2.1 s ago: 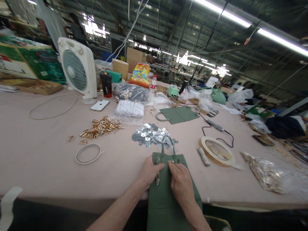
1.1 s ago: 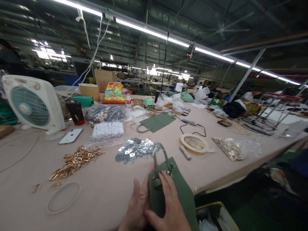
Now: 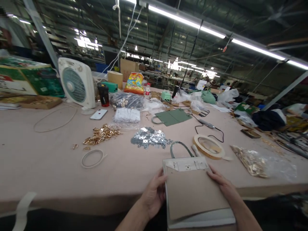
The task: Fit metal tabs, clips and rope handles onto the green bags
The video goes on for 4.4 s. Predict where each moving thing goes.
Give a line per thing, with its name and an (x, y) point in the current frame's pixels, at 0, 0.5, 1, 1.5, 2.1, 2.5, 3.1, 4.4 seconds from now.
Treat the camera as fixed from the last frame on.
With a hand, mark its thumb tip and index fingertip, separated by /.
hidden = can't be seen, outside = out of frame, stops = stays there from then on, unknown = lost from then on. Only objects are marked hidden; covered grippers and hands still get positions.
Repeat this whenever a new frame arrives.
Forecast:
green bag panel with handle and beige backing: (196, 200) (182, 187) (178, 191) (180, 188) stops
left hand: (169, 175)/(170, 166) (162, 165)/(157, 157) (158, 167)/(159, 160) (157, 167)/(159, 166) (156, 163)/(158, 160) stops
right hand: (208, 170)/(203, 162) (191, 161)/(190, 153) (188, 163)/(188, 157) (164, 168)/(160, 162) (164, 167)/(160, 163) (164, 169)/(160, 163) (163, 165)/(160, 163) (161, 163)/(160, 163)

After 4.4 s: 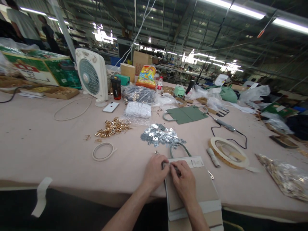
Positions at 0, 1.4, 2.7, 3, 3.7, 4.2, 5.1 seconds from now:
green bag panel with handle and beige backing: (192, 198) (189, 186) (184, 184) (183, 184) (184, 188) (185, 188) (190, 200)
small silver metal tab: hidden hidden hidden hidden (179, 139) (177, 139) (174, 161)
right hand: (173, 166)/(171, 165) (178, 169)/(176, 163) (179, 139)/(178, 135) (177, 140)/(175, 139) (180, 137)/(178, 139) (177, 138)/(176, 139) (176, 162)/(174, 160)

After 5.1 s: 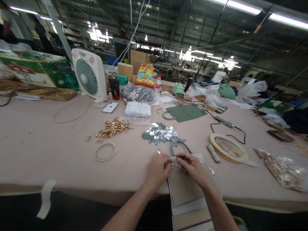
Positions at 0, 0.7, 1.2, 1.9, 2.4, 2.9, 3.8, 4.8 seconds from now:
green bag panel with handle and beige backing: (193, 196) (194, 193) (193, 193) (192, 196) (192, 196) (193, 194) (188, 183) (197, 195)
small silver metal tab: (176, 158) (177, 162) (173, 161) (172, 167) (171, 164) (170, 163) hidden hidden
small silver metal tab: hidden hidden hidden hidden hidden hidden (173, 139) (190, 136)
right hand: (177, 159)/(175, 158) (179, 162)/(178, 159) (176, 163)/(174, 160) (174, 166)/(172, 164) (173, 166)/(170, 163) (173, 165)/(170, 164) (175, 140)/(172, 139) (192, 137)/(190, 137)

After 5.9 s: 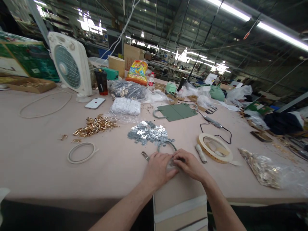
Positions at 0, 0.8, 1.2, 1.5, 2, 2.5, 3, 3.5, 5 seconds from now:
small silver metal tab: (172, 161) (171, 161) (171, 161) (171, 164) (171, 164) (171, 164) (172, 164) (172, 163) (178, 164)
left hand: (177, 171)/(175, 159) (171, 165)/(174, 158) (169, 160)/(173, 156) (169, 160)/(172, 157) (168, 159)/(172, 155) (167, 161)/(172, 156) (170, 164)/(172, 156) (169, 164)/(174, 156) (143, 148)/(151, 146)
right hand: (176, 161)/(174, 164) (174, 162)/(172, 164) (175, 162)/(172, 166) (180, 166)/(172, 167) (180, 167)/(172, 167) (175, 163)/(172, 166) (176, 162)/(172, 165) (176, 162)/(173, 164) (155, 171)/(157, 166)

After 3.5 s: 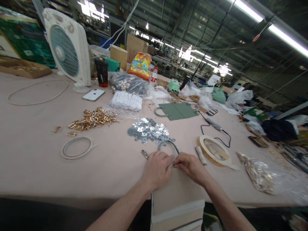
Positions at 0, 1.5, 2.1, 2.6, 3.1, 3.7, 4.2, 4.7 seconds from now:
green bag panel with handle and beige backing: (177, 198) (181, 208) (181, 208) (177, 204) (176, 206) (176, 206) (177, 206) (176, 197)
small silver metal tab: hidden hidden (155, 169) (164, 168) (157, 167) stops
small silver metal tab: (173, 165) (181, 166) (176, 167) hidden hidden (173, 167) (173, 168) hidden
left hand: (171, 165)/(176, 157) (145, 148)/(153, 145) (152, 157)/(156, 151) (154, 166)/(159, 153) (154, 167)/(160, 160) (155, 166)/(161, 164) (154, 168)/(162, 165) (153, 165)/(162, 161)
right hand: (178, 163)/(175, 166) (156, 172)/(158, 167) (155, 171)/(155, 172) (166, 169)/(165, 167) (158, 168)/(158, 169) (158, 169)/(158, 169) (158, 178)/(157, 174) (177, 152)/(173, 149)

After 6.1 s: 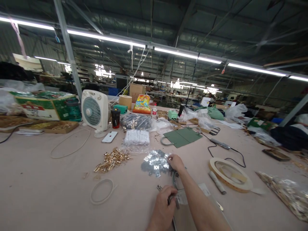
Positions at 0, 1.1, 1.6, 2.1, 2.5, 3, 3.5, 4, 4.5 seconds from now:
green bag panel with handle and beige backing: (202, 217) outside outside (207, 230) (206, 230) (206, 229) (207, 229) (206, 230) outside
small silver metal tab: (168, 159) (210, 152) (218, 185) (214, 187) (212, 189) (208, 188) (206, 189) stops
left hand: (172, 201)/(179, 196) (178, 195)/(178, 189) (213, 204)/(207, 190) (210, 197)/(207, 194) (209, 195)/(205, 192) (207, 192)/(205, 192) (207, 196)/(203, 191) (207, 196)/(203, 190) (209, 198)/(203, 191)
right hand: (168, 161)/(168, 160) (209, 153)/(206, 152) (220, 188)/(217, 185) unknown

